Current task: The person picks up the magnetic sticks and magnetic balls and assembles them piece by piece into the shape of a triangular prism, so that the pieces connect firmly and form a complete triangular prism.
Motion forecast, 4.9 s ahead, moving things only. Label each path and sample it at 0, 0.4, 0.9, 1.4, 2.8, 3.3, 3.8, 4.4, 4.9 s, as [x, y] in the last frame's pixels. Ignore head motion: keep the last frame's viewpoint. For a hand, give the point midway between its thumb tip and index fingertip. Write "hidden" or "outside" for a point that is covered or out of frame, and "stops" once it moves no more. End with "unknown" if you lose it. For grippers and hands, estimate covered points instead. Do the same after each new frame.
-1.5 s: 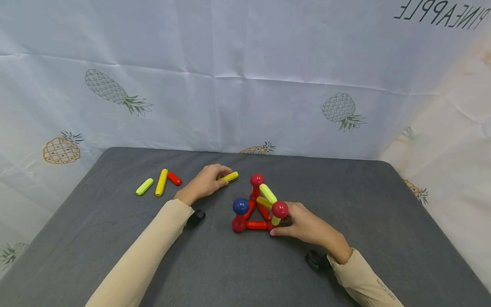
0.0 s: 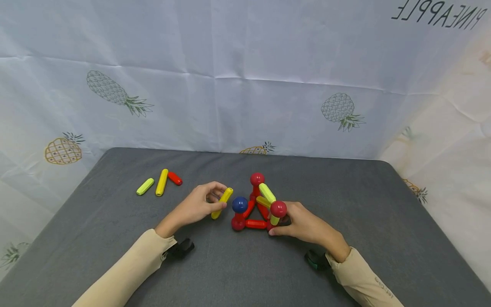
long yellow magnetic stick: [222, 203] [222, 210] [224, 221] [234, 231] [258, 224] [256, 219] stops
left hand: [227, 200] [225, 207] [227, 217] [236, 228] [257, 229] [242, 213] [246, 214] [233, 210] [217, 198]

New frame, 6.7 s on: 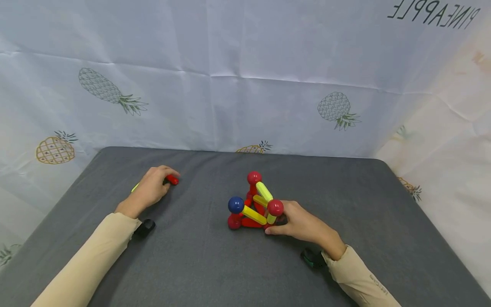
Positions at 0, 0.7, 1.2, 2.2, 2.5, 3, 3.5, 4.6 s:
short red magnetic stick: [172, 179] [180, 186] [189, 185] [211, 189] [217, 188] [232, 188] [247, 195] [258, 206]
left hand: [172, 182] [182, 189] [192, 187] [215, 192] [222, 192] [238, 191] [253, 198] [263, 211]

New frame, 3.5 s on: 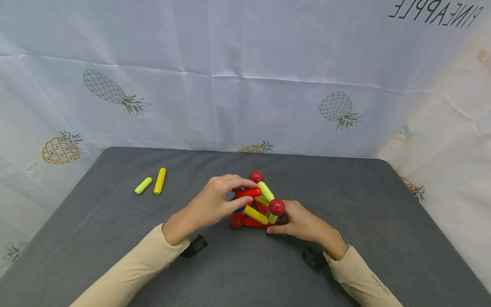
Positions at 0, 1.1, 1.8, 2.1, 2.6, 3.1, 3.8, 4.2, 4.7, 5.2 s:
long yellow magnetic stick: [256, 215] [256, 215] [262, 213] [267, 206] [269, 205] [269, 205] [271, 204] hidden hidden hidden
short red magnetic stick: [248, 194] [259, 205] [263, 203] [269, 196] stops
long yellow magnetic stick: [160, 181] [160, 181] [160, 181] [160, 181] [160, 181] [160, 181] [160, 181] [160, 181] [159, 180] [172, 187]
left hand: [254, 197] [264, 210] [249, 198] [237, 195] [223, 190] [209, 186] [178, 177] [168, 177] [162, 179] [172, 189]
right hand: [266, 226] [266, 226] [271, 218] [277, 210] [271, 227] [258, 237] stops

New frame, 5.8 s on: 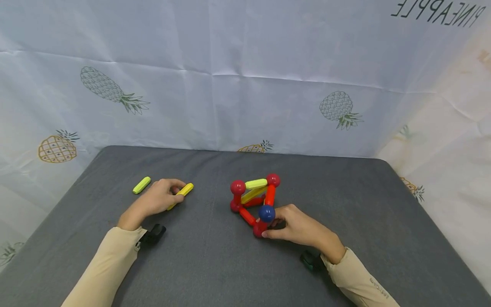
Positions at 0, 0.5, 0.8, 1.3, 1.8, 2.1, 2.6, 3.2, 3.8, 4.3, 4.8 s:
long yellow magnetic stick: [181, 195] [192, 200] [199, 204] [209, 208] [218, 213] [225, 216] [237, 220] [246, 213] [248, 210] stops
left hand: [183, 194] [196, 196] [204, 200] [213, 203] [222, 211] [229, 214] [238, 216] [243, 214] [237, 206] stops

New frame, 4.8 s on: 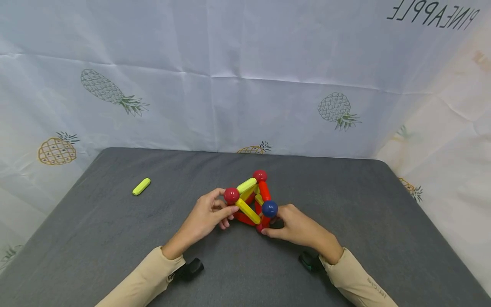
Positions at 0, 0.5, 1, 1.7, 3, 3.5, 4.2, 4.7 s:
short lime magnetic stick: [141, 187] [141, 187] [141, 187] [141, 187] [141, 187] [141, 185] [152, 189] [160, 189]
left hand: [236, 205] [222, 198] [206, 186] [186, 179] [152, 179] [143, 184] [157, 189] [161, 191]

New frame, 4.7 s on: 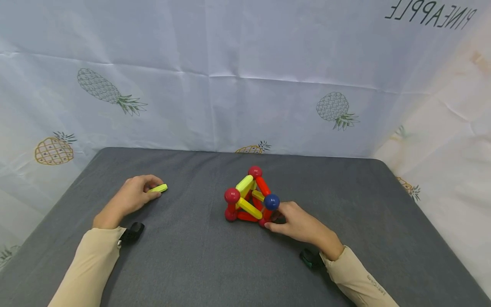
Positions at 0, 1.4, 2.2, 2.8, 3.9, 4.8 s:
short lime magnetic stick: [158, 189] [200, 185] [216, 185] [233, 184] [252, 197] [253, 198]
left hand: [159, 191] [201, 188] [218, 187] [238, 189] [256, 203] [241, 205]

